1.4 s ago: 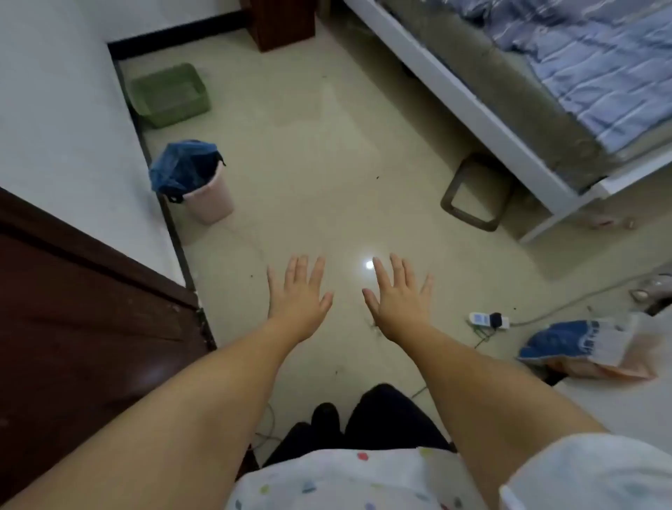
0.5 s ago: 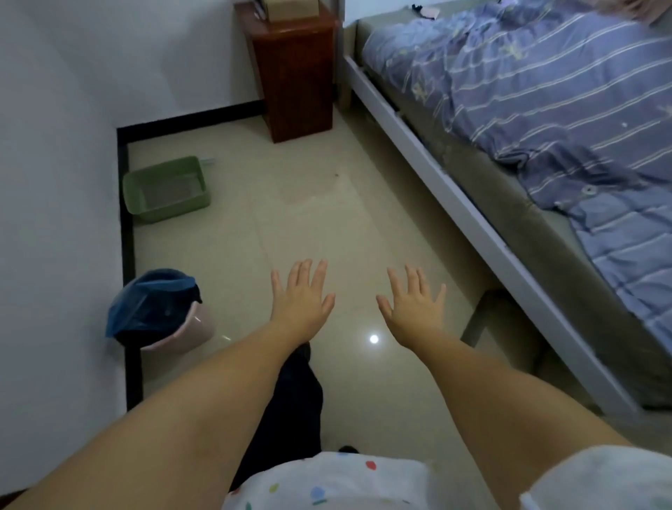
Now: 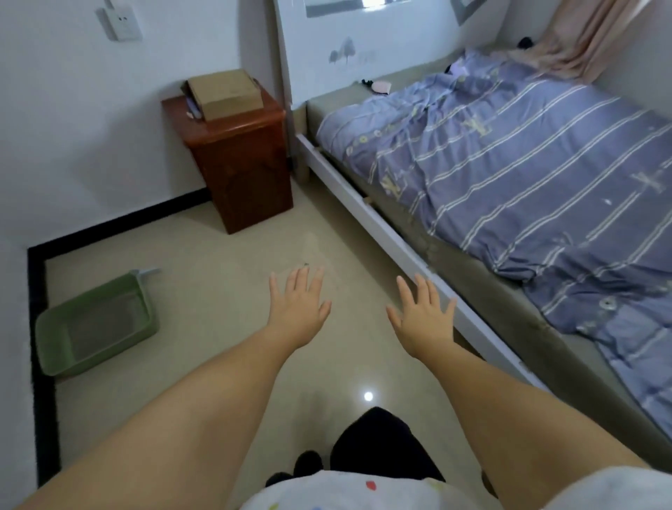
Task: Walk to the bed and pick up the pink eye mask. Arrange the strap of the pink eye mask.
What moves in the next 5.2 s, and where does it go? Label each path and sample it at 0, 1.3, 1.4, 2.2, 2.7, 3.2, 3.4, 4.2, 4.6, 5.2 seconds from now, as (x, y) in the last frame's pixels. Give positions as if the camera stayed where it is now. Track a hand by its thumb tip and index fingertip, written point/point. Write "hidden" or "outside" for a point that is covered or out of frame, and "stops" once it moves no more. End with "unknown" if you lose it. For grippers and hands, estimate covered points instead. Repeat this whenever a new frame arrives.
pink eye mask: (381, 87) (381, 87) (381, 87) (377, 87) (371, 29) outside outside outside outside outside
left hand: (326, 297)/(317, 264) (376, 88)/(374, 84) (380, 91)/(378, 88) (377, 88)/(379, 82) (372, 20)/(378, 23) outside outside (406, 28)/(411, 21) outside outside
right hand: (390, 303)/(401, 275) (387, 101)/(391, 99) (386, 108)/(389, 107) (385, 115)/(389, 111) (373, 21)/(376, 19) outside outside outside outside outside

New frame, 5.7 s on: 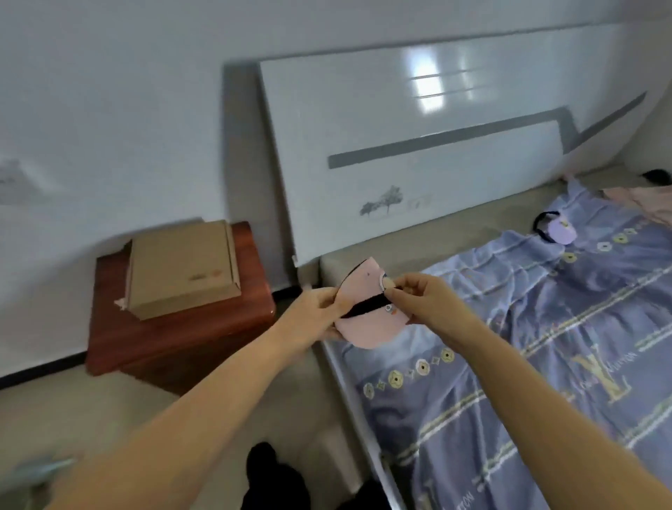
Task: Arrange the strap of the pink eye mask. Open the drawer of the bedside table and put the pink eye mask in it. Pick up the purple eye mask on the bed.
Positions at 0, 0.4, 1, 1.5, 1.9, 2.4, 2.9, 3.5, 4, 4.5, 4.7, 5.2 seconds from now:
pink eye mask: (370, 305) (258, 386) (280, 340) (285, 356) (299, 415) (253, 419) (211, 390) hidden hidden hidden hidden hidden
wooden bedside table drawer: hidden (163, 344) (203, 351) (210, 354) (221, 386) (239, 372) stops
left hand: (352, 293)/(359, 305) (191, 375)/(193, 381) (135, 376)/(130, 369) (126, 398)/(123, 386) (129, 460)/(132, 430) (163, 402)/(158, 390) (168, 393)/(159, 385) (283, 262)/(288, 242) (475, 256)/(473, 238) (528, 251)/(527, 243) (547, 239)/(540, 231) (553, 225)/(550, 227)
right hand: (384, 291)/(383, 298) (227, 369)/(223, 374) (261, 330)/(263, 322) (261, 347)/(259, 342) (274, 397)/(272, 394) (221, 396)/(215, 397) (194, 378)/(203, 372) (327, 270)/(340, 254) (534, 278)/(549, 267) (521, 287)/(533, 285) stops

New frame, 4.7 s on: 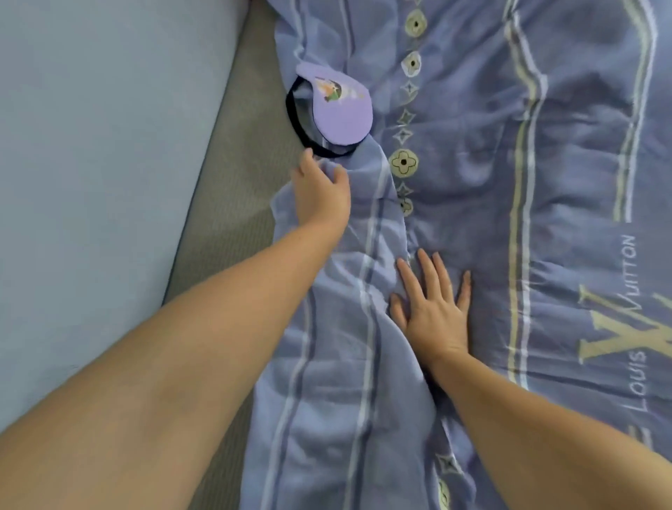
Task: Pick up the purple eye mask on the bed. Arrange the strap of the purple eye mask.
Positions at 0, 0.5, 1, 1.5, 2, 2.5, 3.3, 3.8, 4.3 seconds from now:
purple eye mask: (339, 106) (333, 107) outside hidden hidden hidden hidden hidden hidden
left hand: (335, 167)/(310, 156) (316, 140)/(317, 156) outside unknown
right hand: (393, 295)/(401, 260) (392, 297)/(401, 258) outside unknown

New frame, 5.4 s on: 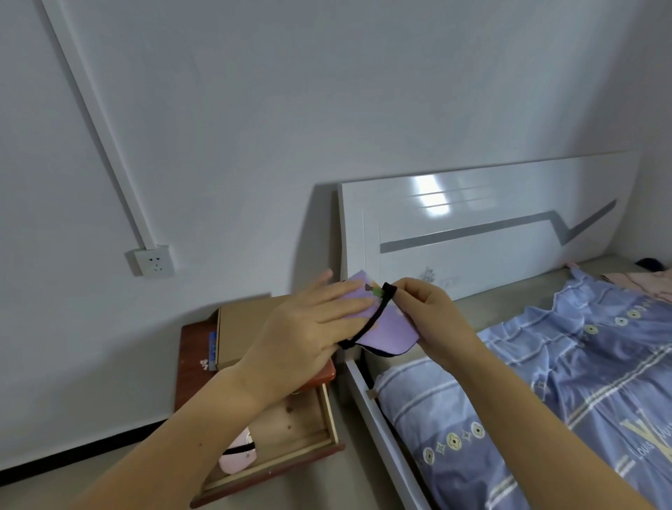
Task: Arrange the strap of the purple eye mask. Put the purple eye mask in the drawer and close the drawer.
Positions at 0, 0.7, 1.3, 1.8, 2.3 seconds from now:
purple eye mask: (380, 318) (290, 424) (282, 433) (279, 429) hidden
wooden bedside table drawer: (273, 443) (273, 443) (273, 443) (289, 477) (280, 439)
left hand: (341, 321)/(372, 311) (271, 428)/(280, 428) (269, 442)/(273, 442) (229, 489)/(232, 483) (223, 425)/(227, 422)
right hand: (392, 290)/(381, 304) (309, 414)/(312, 423) (295, 425)/(295, 432) (309, 448)/(305, 451) (304, 406)/(303, 396)

